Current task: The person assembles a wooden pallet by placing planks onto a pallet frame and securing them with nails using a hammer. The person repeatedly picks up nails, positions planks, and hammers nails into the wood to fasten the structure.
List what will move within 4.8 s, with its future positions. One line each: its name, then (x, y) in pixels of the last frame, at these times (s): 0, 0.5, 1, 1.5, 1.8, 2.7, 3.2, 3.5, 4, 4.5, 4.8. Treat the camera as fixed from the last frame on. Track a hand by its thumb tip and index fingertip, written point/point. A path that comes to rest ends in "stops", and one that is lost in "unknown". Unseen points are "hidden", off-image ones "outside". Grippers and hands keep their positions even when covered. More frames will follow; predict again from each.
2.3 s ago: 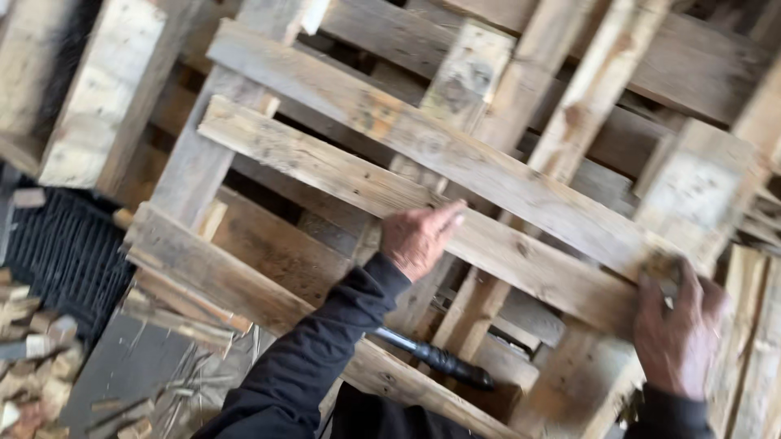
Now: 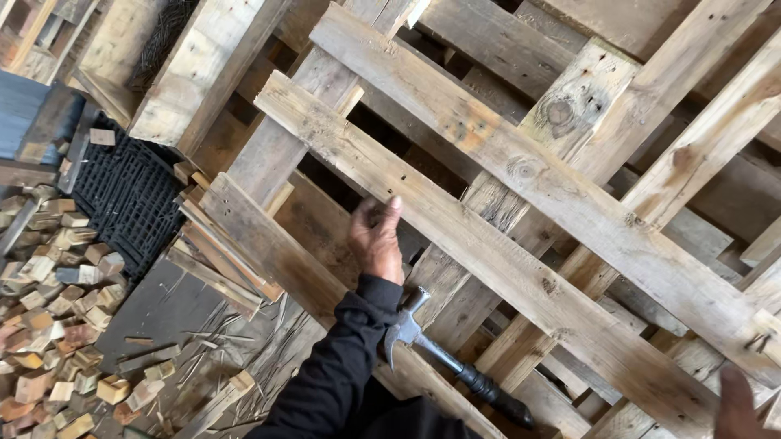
wooden plank with orange stain: (525, 168) (499, 172) (500, 209) (511, 148) (519, 173) (546, 115) (502, 164) (497, 171) (481, 204) stops
pale wooden plank with small knots: (464, 234) (448, 227) (444, 221) (456, 230) (444, 247) (446, 238) (463, 229) (470, 231) (461, 234) (473, 210) (494, 193)
left hand: (395, 198)/(383, 198) (476, 233)/(467, 210) (472, 229)/(461, 213) (474, 236)/(465, 213) (458, 248)/(449, 231) (466, 245)/(457, 224) (478, 228)/(470, 203) (481, 224)/(471, 198) (405, 205)/(399, 212) (429, 188)/(412, 215) (461, 146)/(447, 179)
right hand: (700, 340)/(753, 322) (660, 313)/(690, 287) (623, 332)/(634, 330) (640, 266)/(700, 235) (634, 296)/(704, 248) (702, 193)/(777, 163) (591, 276)/(630, 221) (593, 281)/(629, 228) (547, 344)/(566, 297) (713, 403)/(729, 392) outside

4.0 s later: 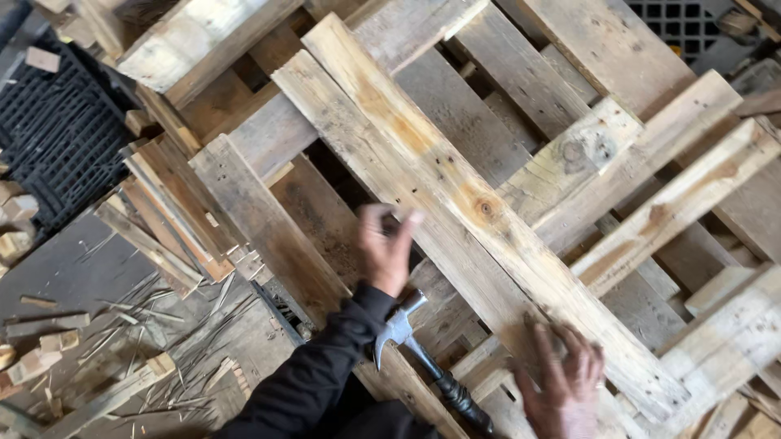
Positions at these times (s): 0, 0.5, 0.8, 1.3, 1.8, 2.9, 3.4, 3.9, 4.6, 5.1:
pale wooden plank with small knots: (454, 250) (469, 228) (493, 215) (502, 206) (515, 250) (494, 279) (626, 189) (611, 194) (708, 228) (670, 199)
left hand: (416, 213)/(406, 218) (443, 202)/(416, 224) (481, 170)/(455, 197) (424, 200)/(435, 222) (494, 224)/(476, 245) (446, 250)/(431, 268) (566, 172)/(543, 190) (683, 343)/(749, 284) (663, 310)/(716, 260) (680, 323)/(719, 272)
right hand: (515, 365)/(543, 325) (639, 434)/(652, 425) outside/(701, 438) (675, 433)/(688, 438) outside outside outside (756, 356)/(774, 348) (739, 344)/(757, 343) (754, 349)/(759, 340)

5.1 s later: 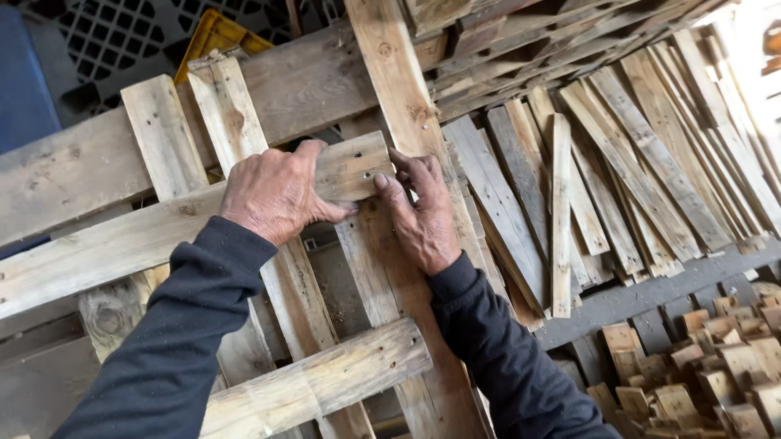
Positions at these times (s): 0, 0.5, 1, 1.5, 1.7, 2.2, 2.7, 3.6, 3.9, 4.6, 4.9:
claw hammer with black grip: hidden hidden hidden outside outside outside (720, 350) (456, 227) (456, 231) (617, 349) (486, 192)
pale wooden plank with small knots: (128, 241) (79, 256) (86, 211) (77, 215) (74, 217) (65, 222) (129, 184) (110, 177) (110, 200) (115, 265) (103, 276)
handful of dark nails: hidden hidden (230, 132) (119, 399) outside (59, 341) hidden hidden hidden (263, 131) (249, 147)
left hand: (349, 219)/(314, 149) (326, 180)/(306, 147) (253, 111)/(263, 102) (90, 366)/(93, 379) outside (34, 313)/(43, 306) (288, 76)/(281, 75) (262, 115)/(246, 120) (248, 132)/(227, 154) (261, 123)/(266, 117) (252, 127)/(265, 132)
right hand: (377, 181)/(391, 149) (407, 200)/(395, 150) (398, 230)/(375, 207) outside outside outside (571, 401)/(518, 347) (443, 239)/(461, 262) (450, 249)/(460, 267) (719, 433)/(578, 343) (494, 238)/(485, 263)

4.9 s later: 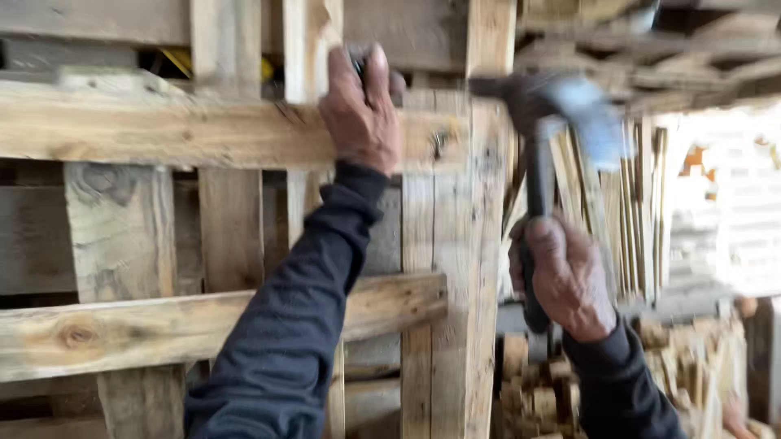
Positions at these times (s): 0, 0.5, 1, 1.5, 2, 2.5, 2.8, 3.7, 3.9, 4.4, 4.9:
claw hammer with black grip: (539, 195) (522, 203) (533, 222) (530, 190) (434, 293) (407, 353) (402, 361) (427, 354) (410, 376) (416, 382) (416, 382)
wooden plank with orange stain: (104, 334) (104, 334) (104, 334) (104, 334) (104, 334) (104, 334) (104, 334) (134, 366) (282, 357) stops
pale wooden plank with small knots: (140, 129) (143, 130) (141, 126) (138, 126) (129, 125) (171, 122) (179, 183) (181, 182) (181, 182) (207, 177) (188, 117)
handful of dark nails: (359, 65) (363, 62) (368, 64) (364, 58) (339, 47) hidden hidden hidden hidden hidden (203, 134)
left hand: (378, 47)/(377, 58) (375, 49)/(382, 58) (384, 44)/(386, 55) (377, 44)/(380, 59) (364, 34)/(367, 50) (358, 129)/(317, 111) (387, 224)/(353, 189) (269, 325)/(244, 325) (253, 299)/(257, 287) (263, 227)/(221, 128) (255, 177)/(217, 78)
right hand: (542, 234)/(511, 252) (531, 228)/(511, 245) (524, 237)/(512, 264) (515, 210)/(504, 233) (452, 319)/(466, 294) (414, 334)/(429, 284) (411, 353)/(435, 314) (457, 406)/(472, 378) (447, 415)/(461, 361) (473, 162)/(468, 148) (461, 152)/(460, 135)

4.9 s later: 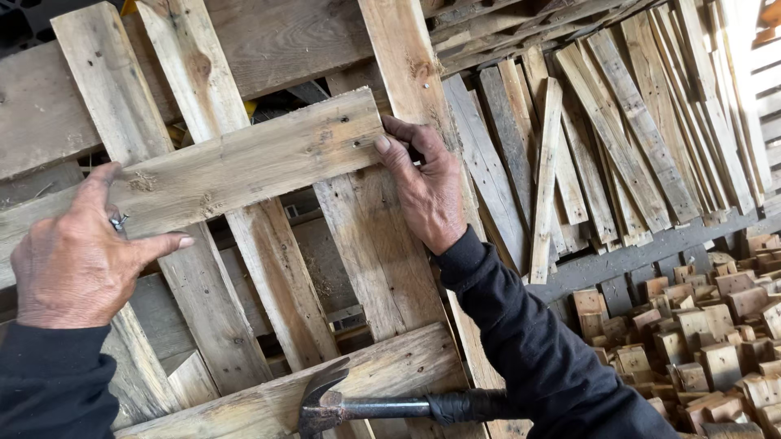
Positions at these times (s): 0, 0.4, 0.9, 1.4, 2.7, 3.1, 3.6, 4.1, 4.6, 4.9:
claw hammer with black grip: (403, 407) (403, 407) (403, 407) (403, 407) (403, 407) (403, 407) (420, 376) (428, 353) (537, 230) (474, 198)
pale wooden plank with small knots: (104, 210) (108, 213) (114, 211) (119, 209) (101, 200) (24, 235) (24, 235) (24, 235) (81, 209) (79, 211)
handful of dark nails: (117, 223) (210, 182) (320, 132) (323, 132) hidden (282, 163) (256, 302) (255, 290) (349, 89) (351, 90)
left hand: (189, 242)/(112, 163) (352, 186)/(318, 100) (366, 176)/(332, 94) (363, 183)/(330, 99) (385, 150)/(348, 92) (252, 122)/(288, 130) (224, 268)/(238, 260) (212, 266)/(243, 264) (378, 68)/(369, 79) (380, 79)/(374, 80)
right hand: (383, 143)/(386, 119) (374, 217)/(390, 181) (381, 211)/(372, 187) (390, 158)/(398, 135) (402, 144)/(412, 128) (465, 370)/(468, 331) (464, 388)/(465, 344) (482, 379)/(474, 332) (511, 334)/(532, 292) (471, 286)/(496, 253)

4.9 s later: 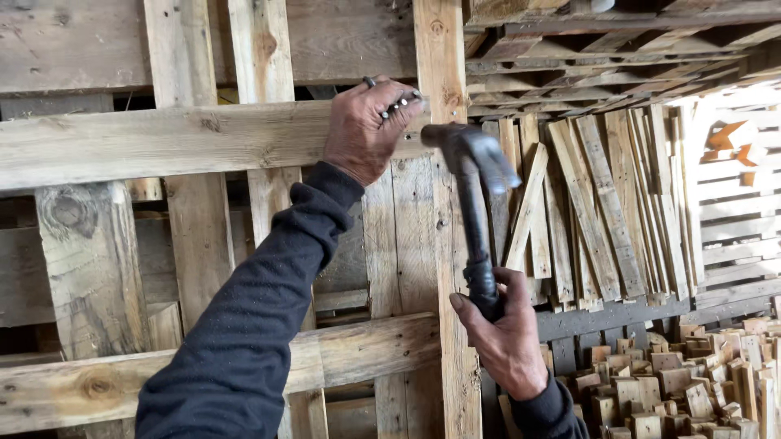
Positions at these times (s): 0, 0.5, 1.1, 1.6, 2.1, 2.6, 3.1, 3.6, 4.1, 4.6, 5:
claw hammer with black grip: (476, 219) (508, 192) (519, 215) (445, 266) (453, 250) (459, 247) (493, 194) (492, 192) (549, 268) (519, 257) (413, 379)
pale wooden plank with small knots: (122, 145) (119, 142) (125, 139) (137, 141) (127, 137) (126, 137) (118, 135) (118, 134) (127, 132) (144, 123) (67, 125)
handful of dark nails: (395, 107) (411, 108) (409, 100) (400, 108) (409, 104) (412, 98) (342, 46) (338, 43) (311, 43) (338, 31) hidden
left hand: (423, 104)/(416, 104) (431, 113)/(430, 103) (404, 105)/(407, 99) (393, 106)/(398, 95) (395, 100)/(397, 99) (401, 93)/(400, 95) (350, 28)/(349, 52) (347, 24)/(351, 44) (319, 28)/(333, 39) (348, 19)/(362, 26) (298, 133)/(322, 139)
right hand: (456, 296)/(481, 274) (507, 259)/(506, 263) (498, 293)/(495, 298) (456, 316)/(470, 316) (456, 306)/(468, 311) (455, 298)/(464, 302) (495, 241)/(494, 245) (495, 234)/(490, 249) (542, 250)/(525, 227) (511, 328)/(498, 339) (405, 398)/(408, 400)

